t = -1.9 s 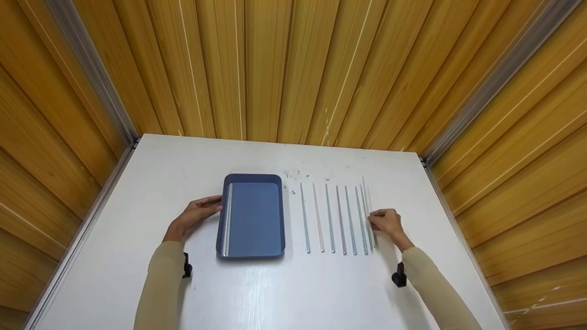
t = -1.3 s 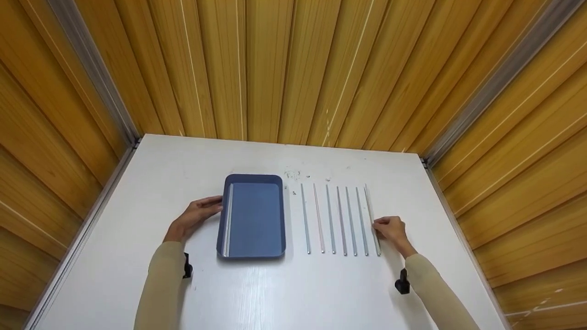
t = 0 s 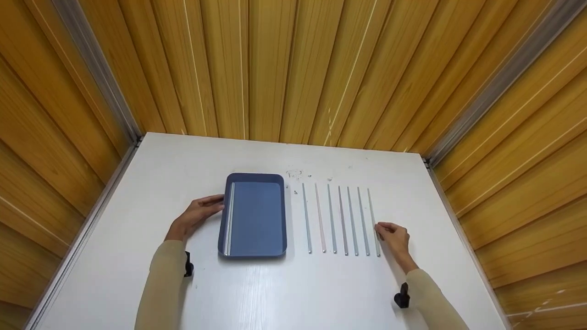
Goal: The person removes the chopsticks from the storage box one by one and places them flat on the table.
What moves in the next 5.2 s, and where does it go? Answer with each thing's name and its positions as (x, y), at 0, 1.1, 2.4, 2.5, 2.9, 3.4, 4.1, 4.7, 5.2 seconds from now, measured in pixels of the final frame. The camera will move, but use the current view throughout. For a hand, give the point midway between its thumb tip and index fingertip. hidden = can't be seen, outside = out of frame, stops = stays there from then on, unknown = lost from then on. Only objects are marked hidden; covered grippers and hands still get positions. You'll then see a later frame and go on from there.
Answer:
pale green chopstick: (231, 218) (231, 218) (231, 218) (231, 218) (231, 218) (232, 219) (237, 219) (245, 214) (250, 210)
right hand: (382, 227) (329, 189) (257, 208) (253, 211) (240, 223) (236, 226) (240, 228) (250, 224) (258, 218)

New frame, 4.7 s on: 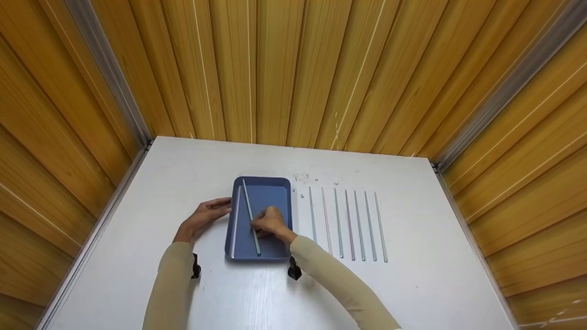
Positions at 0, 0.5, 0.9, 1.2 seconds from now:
pale green chopstick: (251, 217) (257, 213) (264, 211) (273, 209)
right hand: (257, 227) (264, 222) (272, 219) (281, 217)

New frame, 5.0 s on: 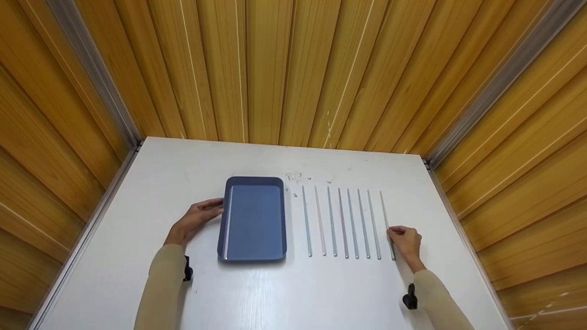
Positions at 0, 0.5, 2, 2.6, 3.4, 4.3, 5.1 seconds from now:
pale pink chopstick: (228, 223) (228, 223) (228, 223) (228, 223) (229, 222) (253, 212) (256, 210)
right hand: (394, 232) (392, 225) (252, 212) (234, 233) (234, 234) (264, 225) (268, 219)

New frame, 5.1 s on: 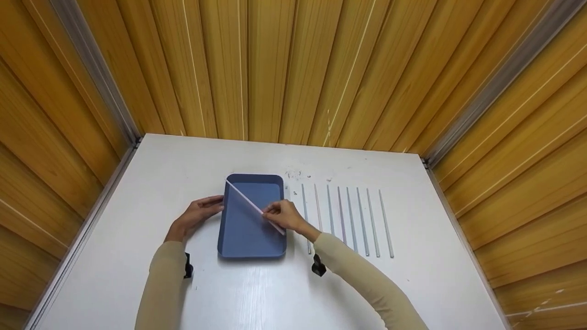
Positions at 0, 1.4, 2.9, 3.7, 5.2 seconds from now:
pale pink chopstick: (256, 207) (292, 203) (348, 204) (386, 212) (399, 224)
right hand: (268, 217) (298, 209) (356, 214) (391, 221) (406, 235)

